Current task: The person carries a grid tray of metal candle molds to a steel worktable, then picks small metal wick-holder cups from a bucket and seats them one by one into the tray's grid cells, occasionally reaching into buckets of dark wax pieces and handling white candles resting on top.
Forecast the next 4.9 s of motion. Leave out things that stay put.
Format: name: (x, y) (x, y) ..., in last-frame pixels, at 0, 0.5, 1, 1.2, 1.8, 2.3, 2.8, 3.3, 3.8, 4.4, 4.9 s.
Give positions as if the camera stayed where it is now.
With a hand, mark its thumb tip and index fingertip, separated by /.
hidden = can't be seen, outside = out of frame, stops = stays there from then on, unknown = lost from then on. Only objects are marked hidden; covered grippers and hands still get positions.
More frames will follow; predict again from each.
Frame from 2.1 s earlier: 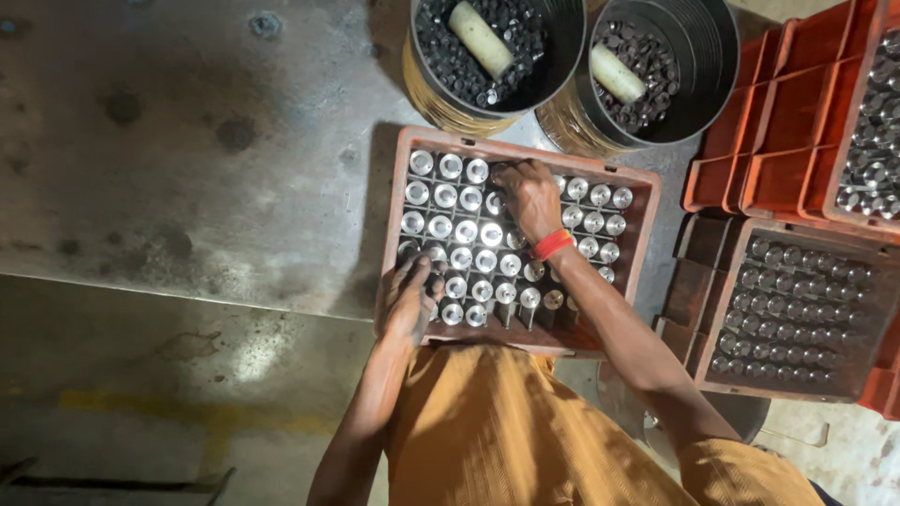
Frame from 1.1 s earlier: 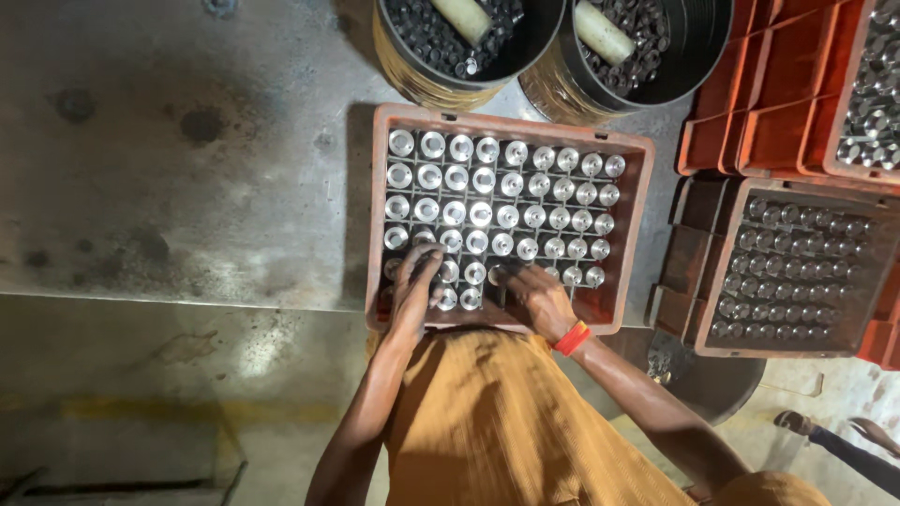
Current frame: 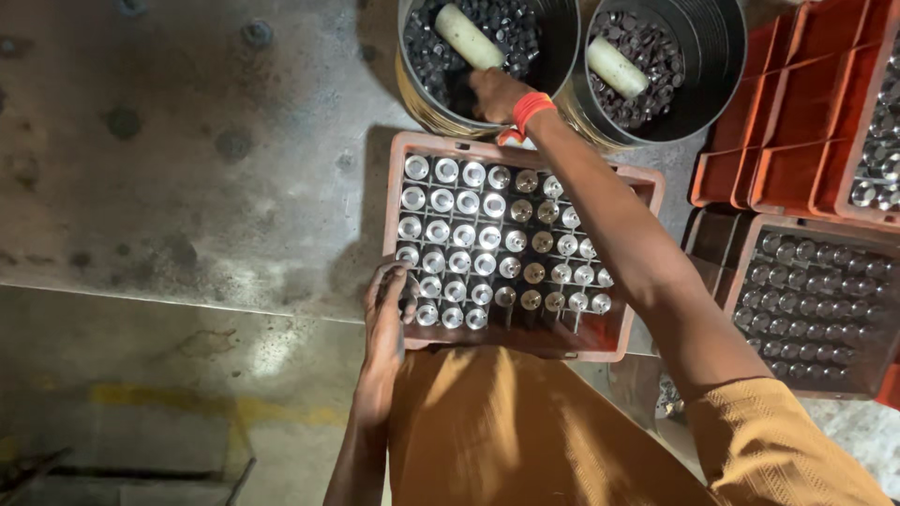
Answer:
handful of small dark pieces: hidden (463, 269) (454, 294) (452, 293) (483, 292) (455, 291) (453, 285) (455, 284) (447, 282) (480, 290) (472, 299)
left hand: (402, 272)/(408, 266) (448, 264)/(459, 247) (454, 270)/(467, 271) (448, 272)/(461, 266) (485, 278)/(492, 265) (456, 261)/(467, 256) (450, 262)/(464, 259) (460, 261)/(473, 248) (442, 257)/(450, 260) (492, 281)/(499, 272) (471, 276)/(475, 272)
right hand: (462, 107)/(460, 87) (467, 200)/(475, 181) (512, 271)/(515, 259) (522, 281)/(519, 259) (504, 278)/(501, 263) (521, 252)/(518, 231) (526, 227)/(526, 213) (506, 245)/(510, 219) (538, 191)/(533, 176) (498, 294)/(497, 276) (535, 317)/(529, 294)

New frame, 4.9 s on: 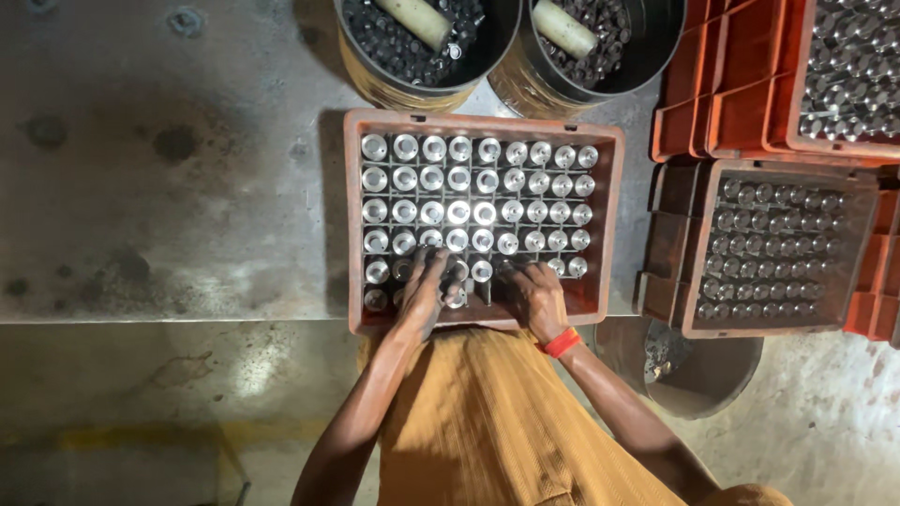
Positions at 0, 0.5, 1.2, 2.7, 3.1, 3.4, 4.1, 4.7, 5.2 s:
handful of small dark pieces: (449, 281) (477, 279) (469, 281) hidden hidden hidden (470, 280) (462, 325) (440, 288)
left hand: (445, 258)/(449, 254) (484, 275)/(489, 258) (468, 258)/(476, 255) (406, 258)/(411, 257) (398, 255)/(400, 251) (390, 267)/(388, 260) (461, 269)/(476, 279) (440, 302)/(453, 301) (429, 265)/(443, 249)
right hand: (514, 291)/(505, 268) (494, 277)/(489, 265) (486, 284)/(486, 256) (393, 97)/(386, 67) (399, 48)/(408, 32) outside (482, 269)/(483, 255) (499, 184)/(484, 175) (499, 189)/(492, 178)

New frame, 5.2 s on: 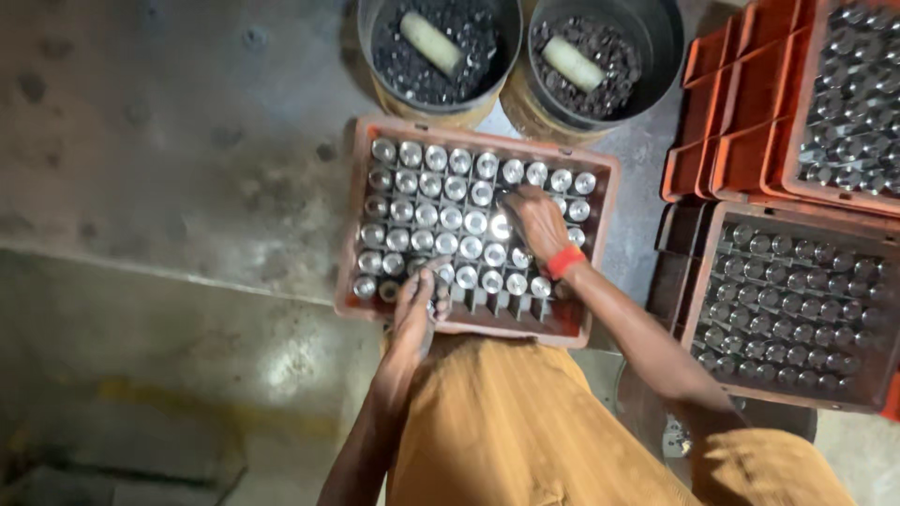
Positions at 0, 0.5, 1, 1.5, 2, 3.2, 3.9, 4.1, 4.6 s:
handful of small dark pieces: (436, 294) (445, 281) (438, 287) (464, 299) (468, 299) hidden hidden hidden hidden
left hand: (428, 270)/(446, 259) (447, 265)/(459, 259) (435, 265)/(452, 264) (473, 292)/(478, 277) (473, 282)/(490, 276) (466, 283)/(476, 282) (447, 191)/(444, 180) (437, 103)/(434, 84) (430, 114)/(426, 112)
right hand: (510, 211)/(505, 200) (519, 222)/(525, 214) (521, 174)/(526, 160) (527, 285)/(530, 271) (525, 300)/(521, 277) (529, 257)/(531, 245) (605, 224)/(606, 210) (591, 235)/(594, 220) (571, 259)/(582, 235)

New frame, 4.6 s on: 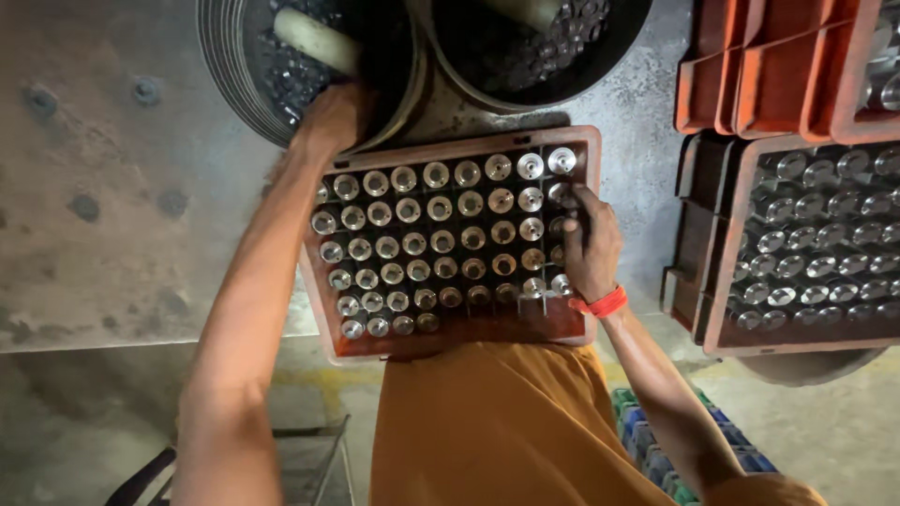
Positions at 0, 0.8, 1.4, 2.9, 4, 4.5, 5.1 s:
handful of small dark pieces: hidden (474, 273) (450, 284) (463, 277) (463, 273) (468, 277) (489, 281)
left hand: (368, 88)/(366, 81) (471, 247)/(482, 266) (440, 261)/(462, 245) (465, 261)/(474, 239) (473, 265)/(477, 241) (463, 258)/(464, 250) (486, 261)/(498, 257)
right hand: (573, 219)/(580, 190) (490, 260)/(486, 244) (531, 179)/(513, 166) (506, 225)/(505, 198) (516, 220)/(515, 197) (559, 176)/(547, 164) (514, 265)/(512, 251)

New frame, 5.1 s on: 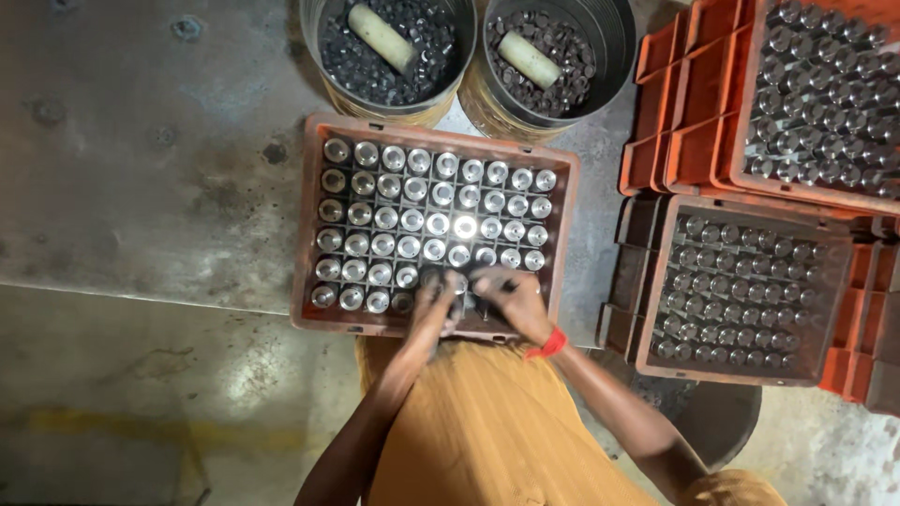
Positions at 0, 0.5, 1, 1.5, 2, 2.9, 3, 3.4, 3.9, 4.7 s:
handful of small dark pieces: (450, 298) (429, 300) (446, 308) (431, 303) (443, 319) hidden hidden hidden hidden hidden
left hand: (453, 277)/(461, 279) (432, 279)/(436, 272) (442, 286)/(456, 287) (428, 280)/(440, 274) (442, 300)/(452, 294) (432, 299)/(435, 292) (424, 298)/(427, 295) (432, 288)/(439, 289) (391, 104)/(394, 82) (381, 38)/(397, 59)
right hand: (477, 284)/(475, 274) (523, 243)/(512, 228) (505, 283)/(503, 272) (508, 270)/(511, 261) (515, 297)/(516, 286) (518, 307)/(524, 289) (539, 308)/(530, 288) (521, 308)/(523, 290) (565, 273)/(576, 262) (557, 274)/(564, 264)

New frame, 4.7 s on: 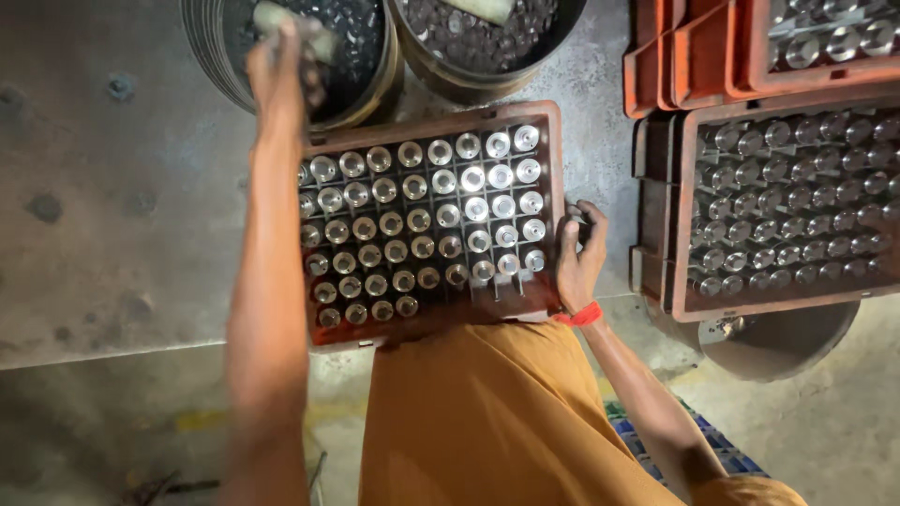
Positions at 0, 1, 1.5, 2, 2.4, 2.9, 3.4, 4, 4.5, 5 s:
handful of small dark pieces: hidden (455, 281) (464, 272) (462, 268) (466, 265) (450, 269) (476, 275) (434, 288) (389, 224) hidden
left hand: (296, 21)/(325, 36) (448, 257)/(461, 256) (468, 253)/(477, 235) (456, 248)/(472, 246) (472, 248)/(481, 233) (438, 244)/(453, 249) (481, 260)/(489, 244) (430, 261)/(435, 263) (376, 207)/(390, 201) (337, 49)/outside
right hand: (572, 221)/(580, 205) (551, 230)/(545, 216) (538, 236)/(544, 207) (559, 209)/(545, 189) (535, 214)/(542, 186) (558, 172)/(543, 153) (491, 273)/(482, 245) (538, 134)/(528, 129) (571, 181)/(576, 161) (564, 195)/(586, 172)

